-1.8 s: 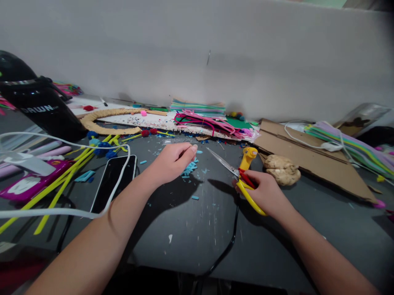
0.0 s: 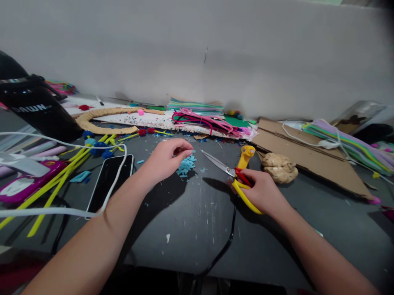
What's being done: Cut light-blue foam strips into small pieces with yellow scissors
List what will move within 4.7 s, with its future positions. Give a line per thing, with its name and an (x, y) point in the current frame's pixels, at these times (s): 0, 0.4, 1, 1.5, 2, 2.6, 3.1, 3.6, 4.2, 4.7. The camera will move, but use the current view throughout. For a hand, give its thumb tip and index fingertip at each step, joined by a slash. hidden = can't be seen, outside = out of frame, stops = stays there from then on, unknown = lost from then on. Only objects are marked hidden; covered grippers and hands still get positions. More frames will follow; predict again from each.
left hand: (194, 152)/(193, 153) (197, 152)/(195, 155) (197, 152)/(194, 160) (196, 153)/(192, 162) (196, 153)/(192, 161) (196, 153)/(193, 160) stops

